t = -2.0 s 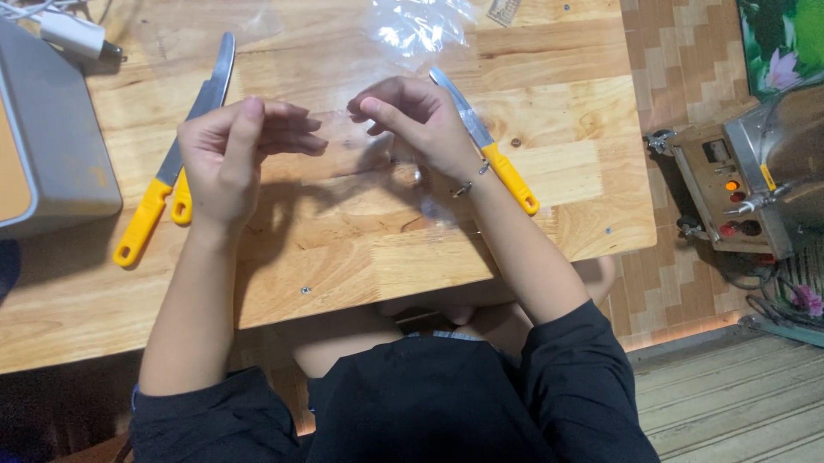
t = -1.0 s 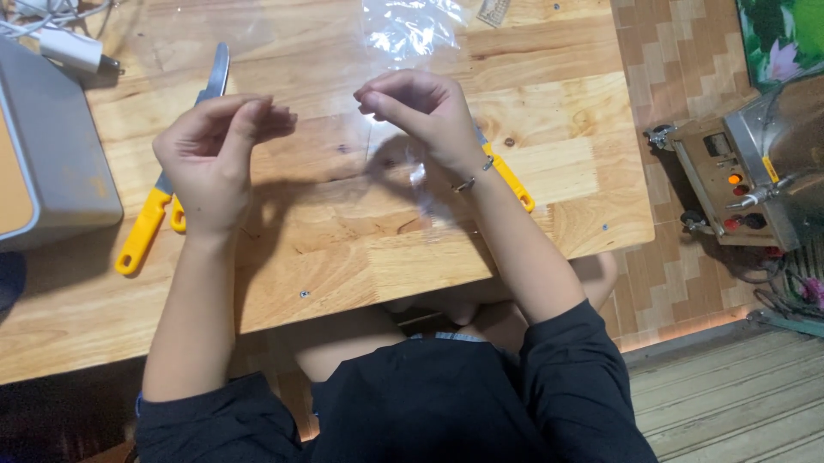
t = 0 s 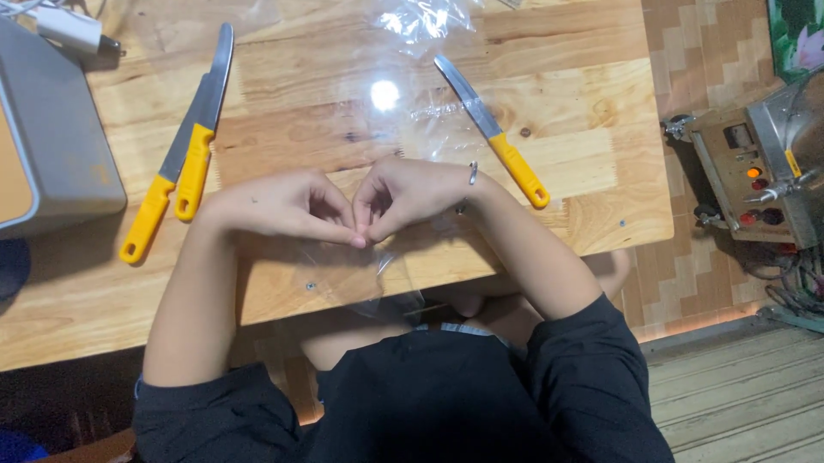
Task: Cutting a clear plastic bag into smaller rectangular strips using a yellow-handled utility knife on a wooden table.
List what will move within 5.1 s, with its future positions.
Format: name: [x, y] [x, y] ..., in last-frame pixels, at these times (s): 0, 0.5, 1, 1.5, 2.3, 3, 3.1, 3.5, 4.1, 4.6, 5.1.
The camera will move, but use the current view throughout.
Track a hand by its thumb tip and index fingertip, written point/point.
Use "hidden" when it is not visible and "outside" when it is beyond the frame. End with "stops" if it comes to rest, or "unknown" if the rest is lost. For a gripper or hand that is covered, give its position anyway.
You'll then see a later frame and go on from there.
clear plastic bag: [357, 268] [342, 276] [341, 251] [341, 230] [340, 232] [356, 209] [355, 205] [340, 226] [345, 214] [342, 199] [349, 213]
left hand: [351, 240]/[352, 246] [325, 242]/[334, 255] [287, 225]/[294, 227] [327, 199]/[331, 210] [325, 206]/[330, 216] [299, 187]/[309, 184] [298, 180]/[307, 182] [322, 200]/[334, 196] [304, 187]/[311, 187] [308, 156]/[311, 138] [337, 189]/[347, 181]
right hand: [370, 246]/[363, 243] [359, 250]/[353, 248] [389, 215]/[384, 213] [362, 180]/[356, 160] [347, 207]/[345, 203] [411, 166]/[411, 166] [426, 148]/[435, 147] [355, 198]/[350, 190] [380, 183]/[382, 179] [377, 182]/[379, 180] [365, 185]/[367, 179]

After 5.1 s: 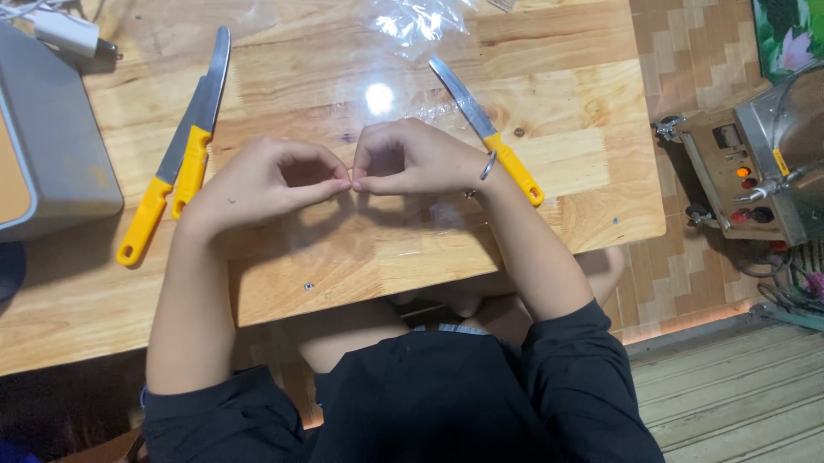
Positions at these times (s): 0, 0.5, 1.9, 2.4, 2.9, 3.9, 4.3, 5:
yellow-handled knife: [488, 134] [488, 134] [488, 134] [488, 134] [488, 134] [498, 142] [522, 132] [482, 180]
clear plastic bag: [345, 216] [341, 217] [350, 176] [349, 171] [321, 162] [319, 89] [330, 95] [329, 105]
left hand: [333, 192]/[343, 184] [333, 191]/[342, 185] [269, 163]/[275, 152] [256, 154]/[259, 145] [215, 126]/[228, 117] [304, 98]/[306, 62] [305, 97]/[313, 73] [298, 99]/[310, 76]
right hand: [361, 188]/[363, 182] [351, 193]/[351, 189] [422, 131]/[423, 130] [434, 122]/[433, 123] [417, 117]/[407, 122] [513, 165]/[527, 138] [538, 182]/[545, 160] [501, 207]/[507, 179]

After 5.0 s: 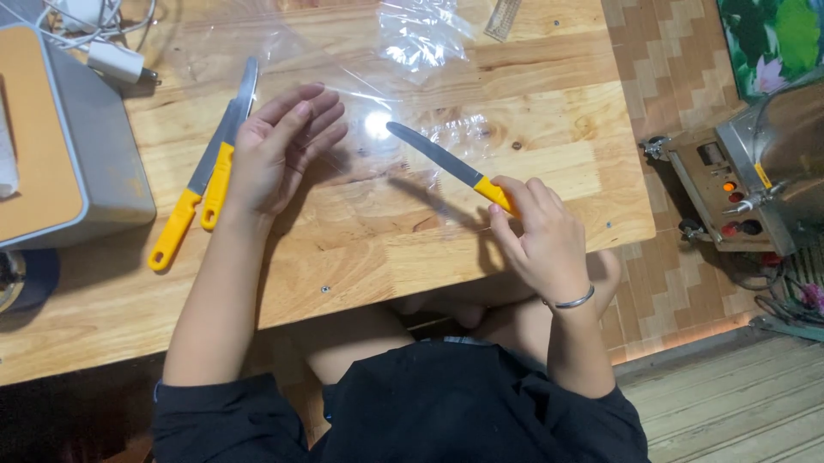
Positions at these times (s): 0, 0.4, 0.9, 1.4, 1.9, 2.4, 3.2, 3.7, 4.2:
yellow-handled knife: [475, 180] [451, 187] [448, 204] [440, 271] [411, 286] [419, 260] [430, 258] [440, 262] [429, 256]
clear plastic bag: [332, 113] [320, 129] [340, 157] [354, 164] [368, 162] [365, 161] [376, 162] stops
left hand: [304, 107]/[314, 87] [327, 132]/[319, 109] [376, 205]/[357, 115] [341, 149]/[342, 140] [348, 160]/[360, 123] [363, 144]/[345, 90] [389, 164]/[363, 109] [389, 162]/[361, 107] [395, 166]/[370, 105]
right hand: [493, 206]/[499, 180] [467, 216]/[471, 194] [463, 236]/[473, 214] [462, 302]/[465, 272] [432, 315]/[431, 286] [436, 295]/[447, 269] [441, 298]/[451, 276] [450, 300]/[462, 279] [441, 295]/[455, 274]

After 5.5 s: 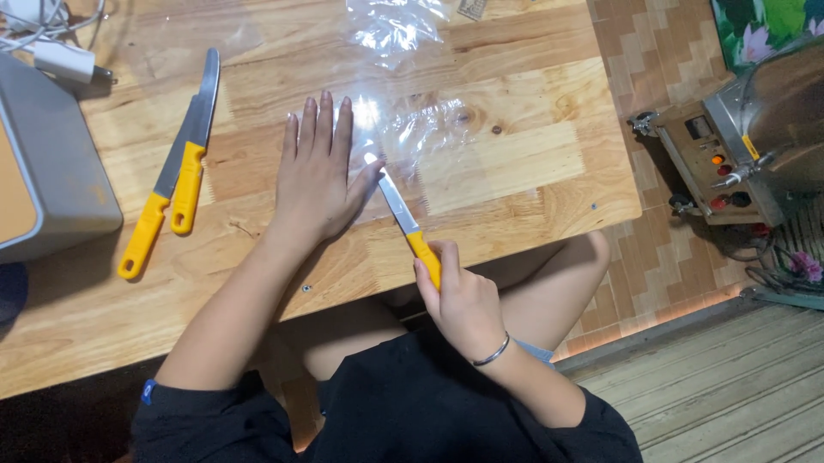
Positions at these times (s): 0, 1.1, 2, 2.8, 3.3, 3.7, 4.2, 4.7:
yellow-handled knife: [411, 229] [403, 211] [407, 211] [404, 201] [392, 178] [386, 161] [380, 143] [396, 115]
right hand: [419, 263]/[433, 244] [409, 245]/[429, 235] [417, 248]/[442, 237] [411, 234]/[434, 227] [397, 209]/[423, 204] [391, 192]/[415, 187] [384, 170]/[408, 169] [393, 144]/[417, 142]

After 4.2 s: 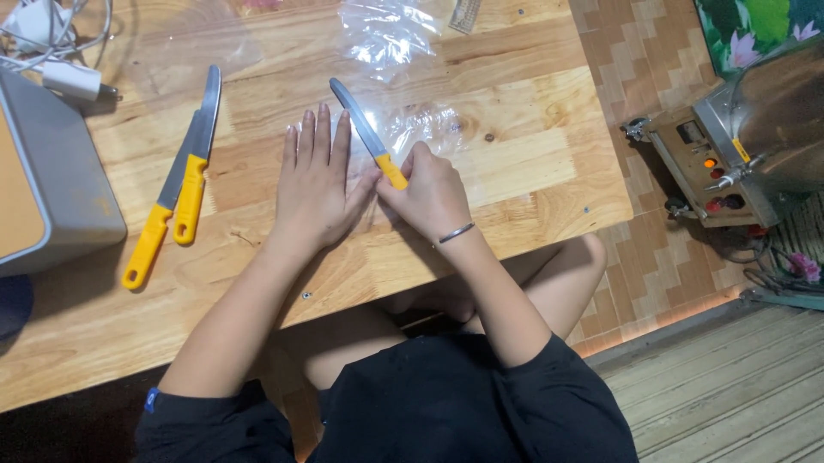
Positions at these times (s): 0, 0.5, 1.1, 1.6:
yellow-handled knife: [379, 153] [394, 126] [508, 127] [510, 136]
right hand: [383, 180]/[406, 178] [391, 154]/[414, 152] [502, 156]/[528, 159] [431, 147]/[421, 116]

